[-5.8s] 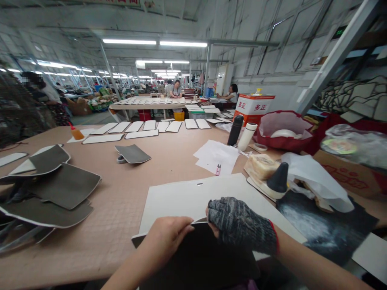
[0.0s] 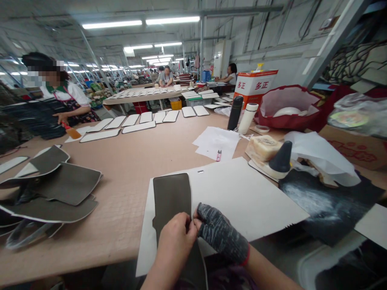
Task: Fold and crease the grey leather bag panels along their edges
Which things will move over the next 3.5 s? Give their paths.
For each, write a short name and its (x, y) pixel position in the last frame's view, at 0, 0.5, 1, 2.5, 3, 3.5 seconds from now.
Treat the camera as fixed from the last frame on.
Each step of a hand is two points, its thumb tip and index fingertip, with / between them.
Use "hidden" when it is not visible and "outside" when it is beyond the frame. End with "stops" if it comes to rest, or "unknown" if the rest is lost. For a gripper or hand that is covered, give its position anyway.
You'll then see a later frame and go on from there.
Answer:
grey leather bag panel: (175, 228) (173, 227) (172, 226) (172, 216) (188, 221) (190, 246)
left hand: (191, 221)/(192, 228) (189, 220)/(188, 229) (187, 218)/(186, 228) (168, 201)/(172, 198) (160, 210)/(164, 210) (182, 221)/(184, 227)
right hand: (197, 218)/(194, 220) (195, 218)/(196, 221) (189, 217)/(191, 220) unknown

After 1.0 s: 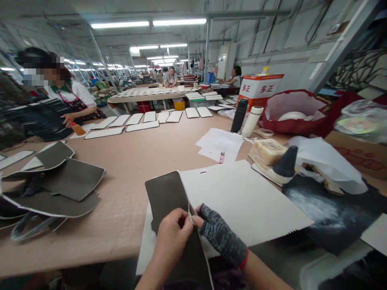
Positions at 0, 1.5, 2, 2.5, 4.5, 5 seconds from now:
grey leather bag panel: (176, 226) (176, 215) (192, 221) (194, 246) hidden hidden
grey leather bag panel: (73, 179) (73, 179) (73, 179) (73, 179) (59, 183) (143, 205)
left hand: (191, 218)/(190, 228) (173, 200)/(177, 197) (164, 208)/(168, 209) (187, 221)/(188, 226) (94, 178)/(88, 175) (148, 224)/(159, 207)

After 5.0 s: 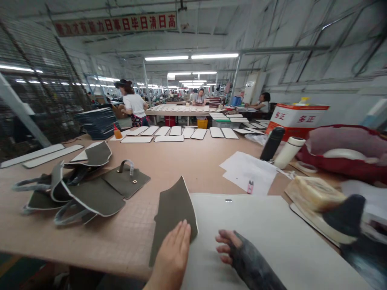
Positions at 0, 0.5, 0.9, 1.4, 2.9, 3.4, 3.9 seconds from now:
grey leather bag panel: (173, 222) (222, 262) (225, 266) (223, 268) (218, 267) (241, 282) outside
left hand: (177, 245)/(188, 229) outside/(230, 288) (231, 282)/(233, 282) (227, 258)/(219, 272) (216, 243)/(218, 254) (201, 250)/(204, 253) (227, 269)/(234, 280)
right hand: (228, 230)/(221, 238) (238, 246)/(227, 254) (233, 252)/(236, 261) (231, 258)/(232, 266) (238, 279)/(230, 258) unknown

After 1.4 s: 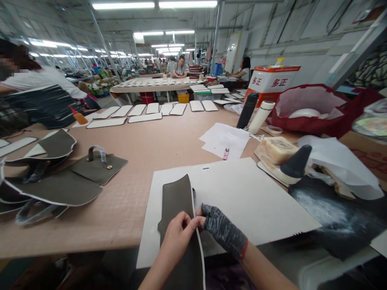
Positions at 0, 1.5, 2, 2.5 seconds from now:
grey leather bag panel: (181, 230) (172, 232) (195, 237) (201, 273)
left hand: (196, 217)/(190, 228) (183, 209)/(186, 216) (169, 217)/(173, 219) (189, 228)/(196, 234)
right hand: (197, 217)/(199, 222) (205, 230)/(200, 216) unknown

